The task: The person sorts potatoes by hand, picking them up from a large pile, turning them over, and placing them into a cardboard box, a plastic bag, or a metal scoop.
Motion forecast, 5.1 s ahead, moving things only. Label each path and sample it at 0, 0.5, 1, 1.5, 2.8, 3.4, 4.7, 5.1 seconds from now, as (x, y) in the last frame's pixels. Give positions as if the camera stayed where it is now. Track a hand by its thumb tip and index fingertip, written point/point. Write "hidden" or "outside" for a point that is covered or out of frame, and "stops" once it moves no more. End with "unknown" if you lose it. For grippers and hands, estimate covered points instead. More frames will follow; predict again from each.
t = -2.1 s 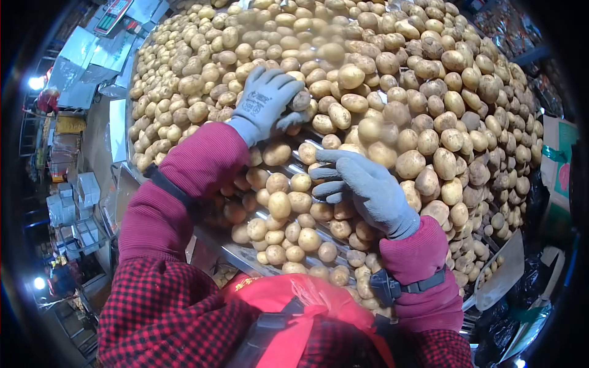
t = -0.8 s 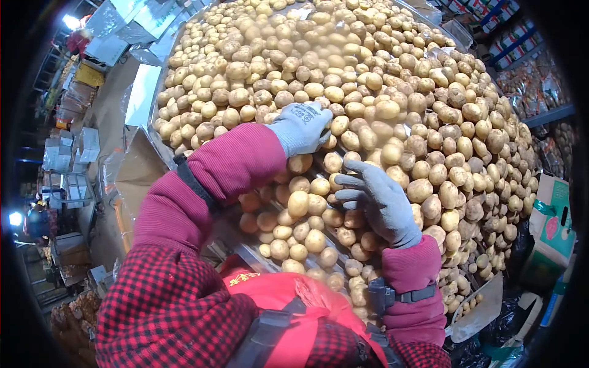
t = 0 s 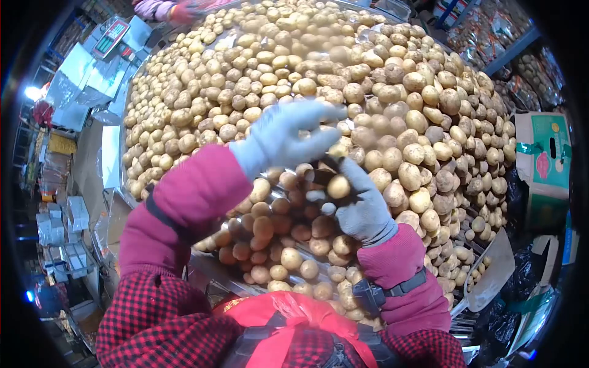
smooth yellow potato: (339, 187) (326, 194) (324, 197) (322, 199) (332, 197) stops
blemished round potato: hidden hidden hidden (269, 114) (326, 174) stops
left hand: (333, 138)/(338, 115) (375, 76)/(364, 67) (342, 96)/(331, 88) (279, 118)/(276, 111) (331, 168)/(352, 139) (343, 79)/(344, 54) (331, 74)/(327, 61) (343, 76)/(342, 68)
right hand: (337, 178)/(320, 158) (320, 189)/(305, 167) (325, 176)/(303, 169) (326, 174)/(301, 170) (323, 184)/(321, 154) (333, 175)/(315, 155) (323, 185)/(313, 155) (336, 165)/(312, 155)

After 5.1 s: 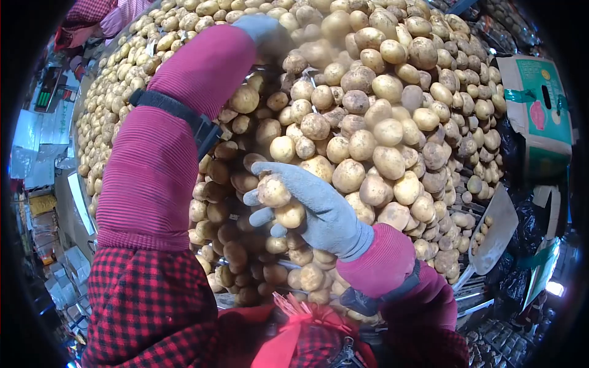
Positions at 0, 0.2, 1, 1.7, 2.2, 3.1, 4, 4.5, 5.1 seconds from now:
smooth yellow potato: (290, 213) (289, 213) (291, 210) (313, 212) (289, 221) (287, 219) (286, 216) (284, 215) (286, 210)
blemished round potato: (273, 190) (273, 190) (283, 179) (287, 180) (276, 194) (276, 192) (269, 196) (268, 198) (270, 192)
oval potato with dark mark: hidden hidden (242, 57) (277, 154) (310, 241) (310, 239) (309, 227) (308, 225) (309, 221)
large tan potato: (243, 98) (243, 98) (243, 98) (243, 98) (243, 97) (178, 135) hidden hidden hidden
pale yellow potato: hidden hidden hidden hidden hidden (174, 182) (140, 298) (157, 332) (168, 326)
left hand: (282, 47)/(281, 38) (279, 58)/(283, 43) (242, 71)/(243, 48) (281, 239)/(316, 211) (242, 114)/(246, 80) (178, 175)/(164, 134) (135, 305)/(129, 286) (164, 340)/(147, 316) (178, 327)/(151, 318)
right hand: (287, 179)/(257, 169) (286, 181)/(256, 167) (288, 184)/(263, 162) (297, 181)/(273, 161) (296, 171)/(255, 178) (296, 177)/(259, 172) (285, 181)/(245, 187) (284, 183)/(245, 190) (282, 180)/(246, 183)

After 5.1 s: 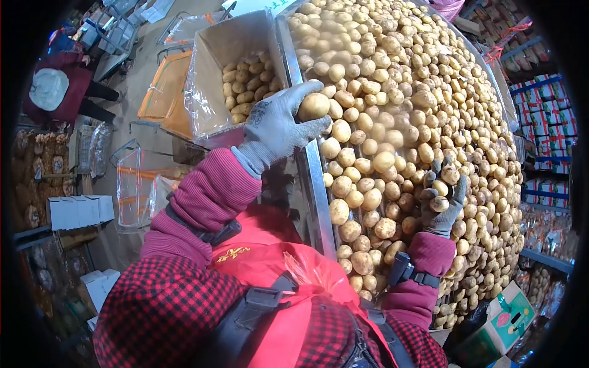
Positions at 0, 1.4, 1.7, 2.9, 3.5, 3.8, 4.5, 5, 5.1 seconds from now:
smooth yellow potato: (440, 188) (440, 188) (446, 193) (467, 214) (460, 218) (459, 220) (451, 216) stops
blemished round potato: (450, 175) (448, 176) (439, 190) (480, 207) (471, 209) (470, 211) (463, 206) stops
oval potato with dark mark: (439, 203) (440, 204) (439, 206) (465, 231) (458, 236) (457, 238) (451, 233) stops
pale yellow potato: (314, 107) (185, 160) hidden hidden hidden hidden hidden hidden hidden
long yellow potato: hidden hidden hidden hidden (447, 164) (455, 110) (407, 63) (266, 71) (241, 62)
left hand: (327, 121)/(318, 85) (181, 152)/(186, 153) (140, 99)/(149, 97) (416, 205)/(441, 194) (439, 164)/(461, 171) (449, 114)/(464, 103) (414, 53)/(414, 56) (262, 52)/(272, 52) (236, 46)/(237, 47)
right hand: (464, 179)/(448, 159) (448, 183)/(456, 165) (459, 182)/(448, 164) (487, 221)/(482, 196) (482, 221)/(476, 197) (481, 226)/(470, 200) (474, 218)/(466, 194) (471, 218)/(468, 197) (466, 217)/(473, 199)

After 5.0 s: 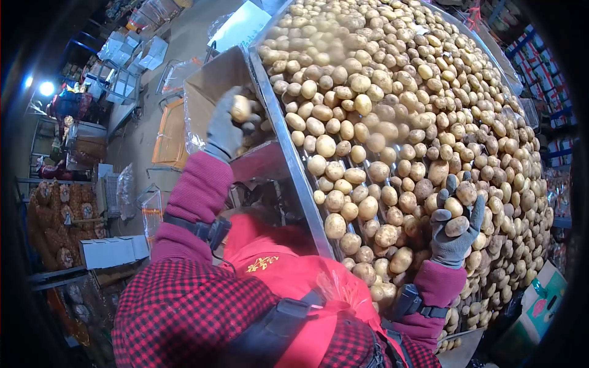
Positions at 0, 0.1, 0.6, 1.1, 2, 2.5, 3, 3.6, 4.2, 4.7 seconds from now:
long yellow potato: (240, 109) (221, 103) hidden hidden hidden hidden hidden hidden hidden hidden
left hand: (231, 93)/(243, 88) (211, 91)/(215, 90) (384, 191)/(412, 178) (398, 107)/(411, 101) (383, 159)/(412, 145) (383, 104)/(402, 100) (393, 55)/(396, 38) (477, 130)/(464, 119) (420, 142)/(418, 127) (317, 82)/(312, 64)
right hand: (478, 208)/(472, 185) (471, 209)/(478, 185) (455, 207)/(476, 188) (474, 207)/(471, 183) (486, 207)/(472, 181) (482, 206)/(465, 182) (479, 204)/(461, 181) stops

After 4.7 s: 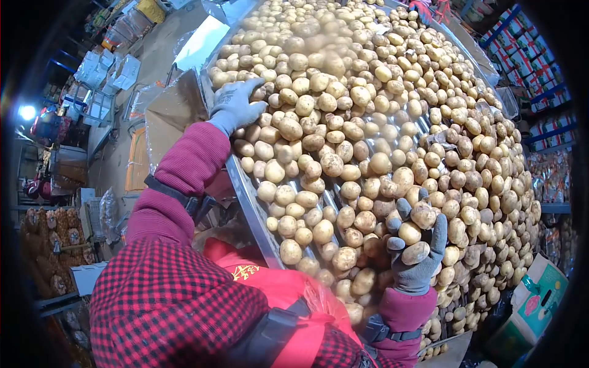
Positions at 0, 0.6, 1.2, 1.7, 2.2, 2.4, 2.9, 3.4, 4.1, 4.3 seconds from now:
blemished round potato: (423, 215) (421, 215) (412, 213) stops
oval potato with dark mark: (415, 253) (414, 252) (406, 252) (397, 254) (396, 256) (403, 254) stops
round brownish potato: hidden (285, 107) (393, 187) (414, 230) (420, 233) stops
left hand: (262, 102)/(258, 83) (295, 119)/(292, 88) (396, 203)/(406, 167) (419, 237)/(439, 208) (409, 268)/(441, 244) (361, 194)/(377, 170) (364, 112)/(372, 95) (348, 149)/(359, 136) (289, 106)/(290, 89) (294, 118)/(299, 103)
right hand: (445, 220)/(422, 196) (443, 219)/(421, 194) (441, 219)/(408, 196) (430, 224)/(412, 197) (441, 223)/(412, 199) (450, 223)/(414, 196) (449, 222)/(415, 194) stops

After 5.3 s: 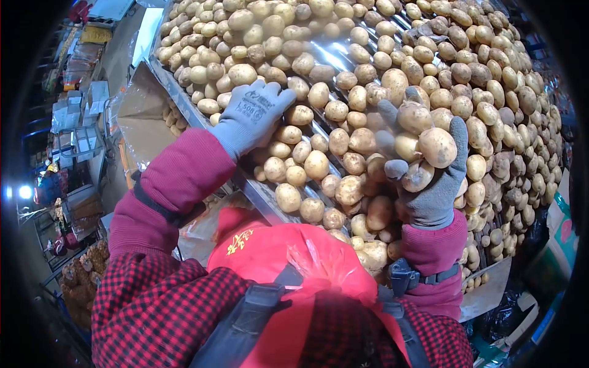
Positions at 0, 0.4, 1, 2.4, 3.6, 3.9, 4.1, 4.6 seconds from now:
smooth yellow potato: (408, 146) (407, 149) (390, 149) (249, 209) hidden hidden hidden hidden
blemished round potato: (414, 118) (413, 119) (388, 125) (232, 192) (173, 235) hidden hidden hidden
oval potato with dark mark: (418, 175) (417, 177) (402, 172) (267, 223) (198, 252) hidden hidden hidden
round brownish potato: (437, 147) (437, 146) (413, 140) (249, 202) (180, 236) hidden hidden hidden
pair of small yellow potatoes: hidden (253, 110) (195, 216) (209, 249) hidden hidden hidden hidden
left hand: (277, 115)/(288, 100) (256, 108)/(264, 93) (176, 208)/(190, 186) (200, 252)/(204, 244) (249, 274)/(244, 259) (257, 275)/(254, 264) (264, 270)/(264, 256) (255, 259)/(255, 247)
right hand: (460, 133)/(415, 99) (465, 126)/(412, 94) (429, 123)/(381, 110) (229, 193)/(230, 180) (163, 222)/(167, 228) (167, 263)/(163, 248) (171, 251)/(175, 238) (197, 240)/(196, 209)

